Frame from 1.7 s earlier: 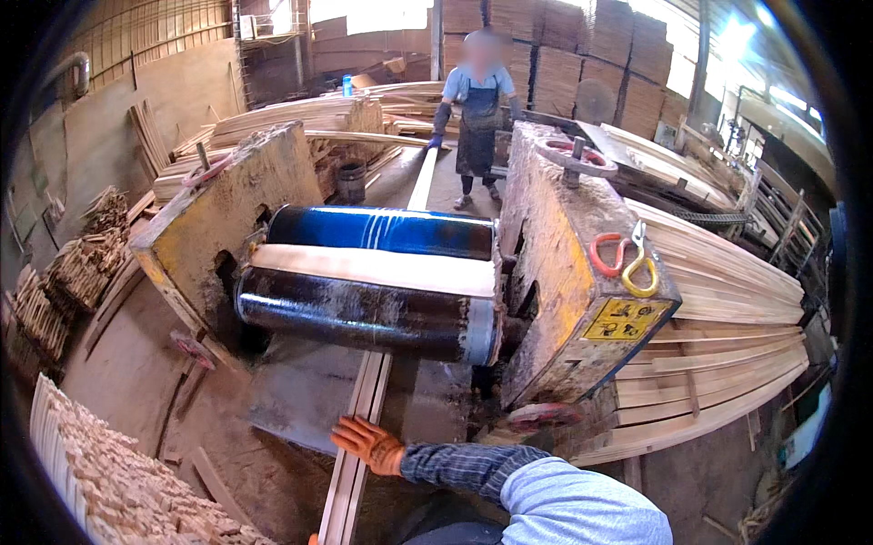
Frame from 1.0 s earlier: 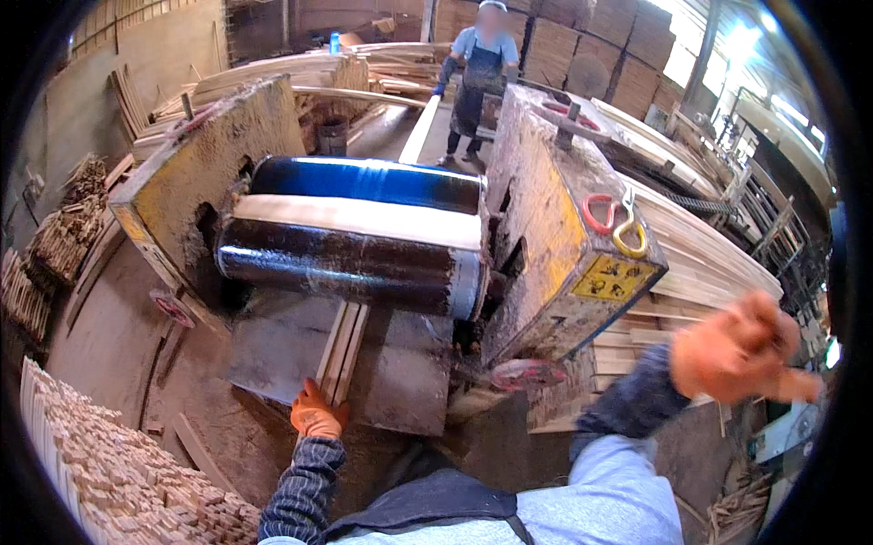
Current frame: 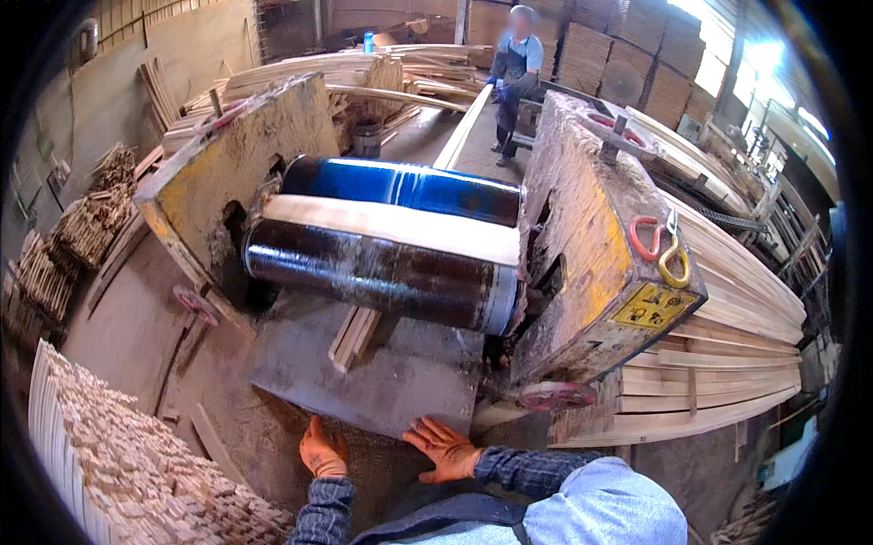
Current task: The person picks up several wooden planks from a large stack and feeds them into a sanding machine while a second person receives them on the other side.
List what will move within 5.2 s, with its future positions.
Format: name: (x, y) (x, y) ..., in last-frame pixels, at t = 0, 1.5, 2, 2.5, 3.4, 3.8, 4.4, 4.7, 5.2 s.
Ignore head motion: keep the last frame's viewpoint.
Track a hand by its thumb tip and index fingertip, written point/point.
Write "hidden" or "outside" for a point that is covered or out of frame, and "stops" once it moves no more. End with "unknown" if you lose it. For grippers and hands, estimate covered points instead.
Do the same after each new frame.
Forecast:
left hand: (337, 436)/(318, 419) outside unknown
right hand: (420, 478)/(407, 433) outside unknown

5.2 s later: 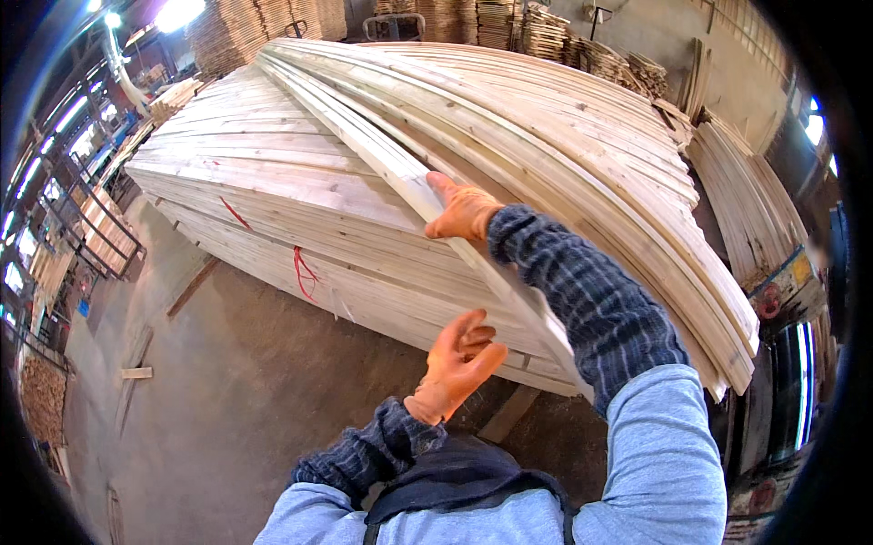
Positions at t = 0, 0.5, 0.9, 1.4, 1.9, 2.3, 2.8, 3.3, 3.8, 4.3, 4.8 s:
bundle of long wooden planks: (396, 166) (406, 202) (531, 324) (594, 445) (667, 447) (687, 428) (721, 414) (742, 414) (749, 411) (753, 408) (761, 411)
left hand: (502, 351)/(479, 312) (401, 229)/(429, 180) (376, 225)/(409, 198) (317, 307)/(346, 270) (424, 429)/(429, 404) (491, 448)/(502, 429) (584, 440)/(591, 421) (673, 443)/(673, 421) (701, 425)/(705, 409) (670, 435)/(669, 414) (693, 427)/(695, 409)
right hand: (432, 235)/(437, 183) (628, 474)/(638, 400) (664, 516)/(686, 468) (664, 501)/(679, 462) (697, 448)/(703, 423) (699, 432)/(708, 401) (689, 435)/(695, 406) (719, 423)/(722, 400) (712, 425)/(722, 398) (725, 413)/(725, 396) (693, 431)/(701, 410)

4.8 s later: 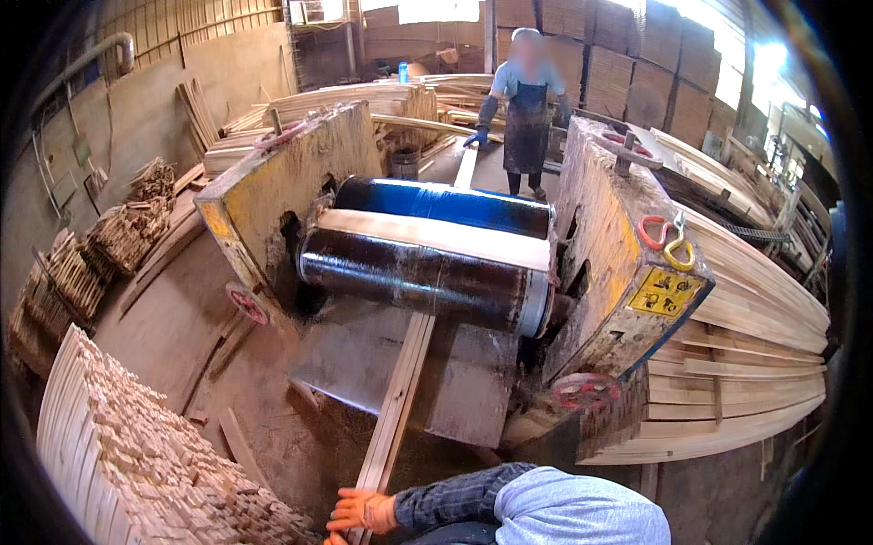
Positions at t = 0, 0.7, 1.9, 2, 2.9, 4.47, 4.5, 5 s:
bundle of long wooden planks: (398, 395) (407, 367) (403, 340) (404, 333) (404, 333) hidden hidden hidden
left hand: (356, 531)/(335, 515) (366, 527)/(341, 510) (341, 480)/(322, 473) (337, 497)/(323, 490) outside unknown
right hand: (366, 525)/(332, 522) (369, 493)/(330, 483) (430, 501)/(424, 474) (433, 508)/(428, 485) outside/(474, 533) unknown

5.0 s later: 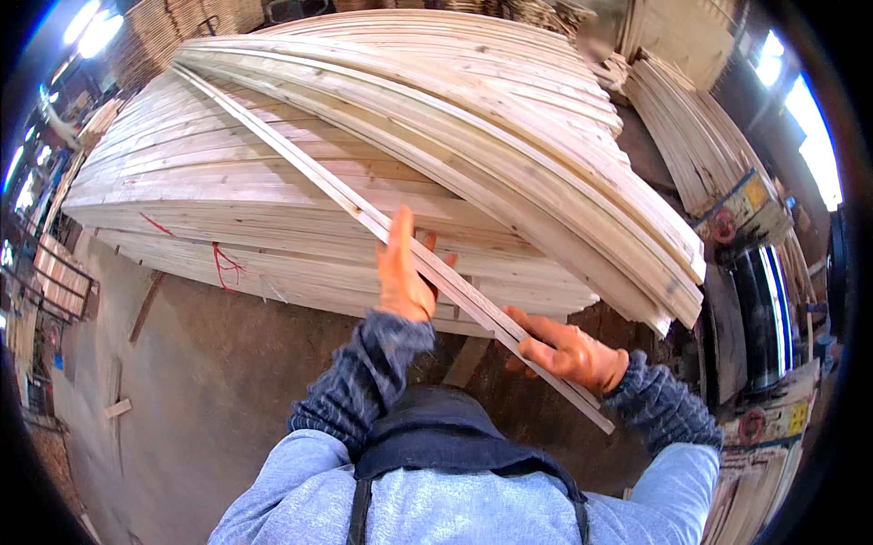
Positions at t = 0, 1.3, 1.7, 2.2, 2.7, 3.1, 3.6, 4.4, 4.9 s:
bundle of long wooden planks: (334, 188) (323, 179) (310, 164) (312, 175) (265, 151) (289, 167) (387, 253) (528, 389) (585, 370)
left hand: (406, 213)/(397, 218) (408, 213)/(412, 216) (408, 213)/(418, 219) (443, 258)/(449, 255) (499, 320)/(503, 303) (391, 338)/(395, 298) (292, 209)/(327, 177) (250, 328)/(269, 291) (417, 416)/(428, 381)
right hand: (526, 343)/(509, 321) (627, 266)/(624, 215) (639, 271)/(616, 215) (551, 339)/(529, 303) (309, 214)/(320, 173) (472, 339)/(476, 262) (632, 458)/(643, 414) (633, 407)/(628, 374) (665, 369)/(664, 339)

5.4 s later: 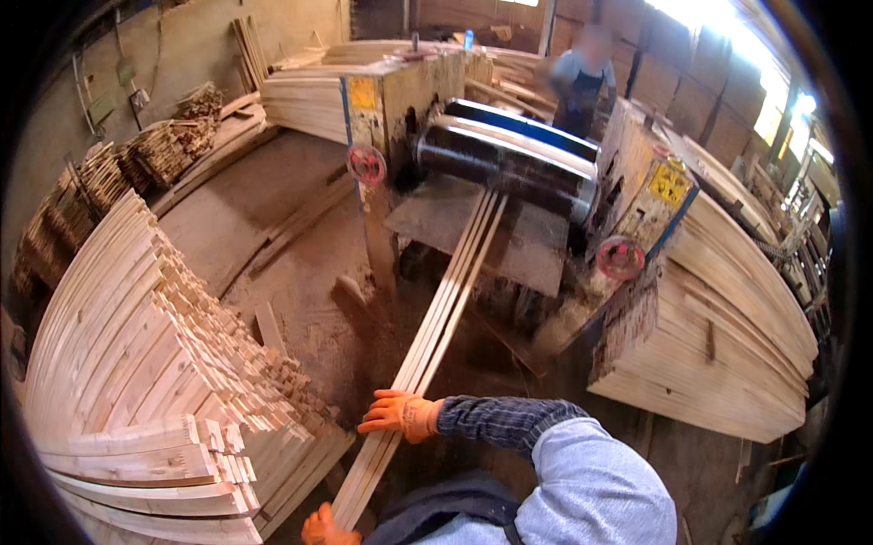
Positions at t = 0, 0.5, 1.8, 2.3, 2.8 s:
bundle of long wooden planks: (396, 409) (426, 339) (446, 339) (444, 337) (483, 308)
left hand: (337, 524)/(327, 506) (390, 457)/(359, 436) (382, 498)/(356, 473) (401, 455)/(377, 440) (456, 435)/(426, 410)
right hand: (405, 432)/(359, 429) (420, 388)/(385, 388) (443, 363)/(415, 366) (436, 386)/(395, 381) (473, 359)/(438, 361)

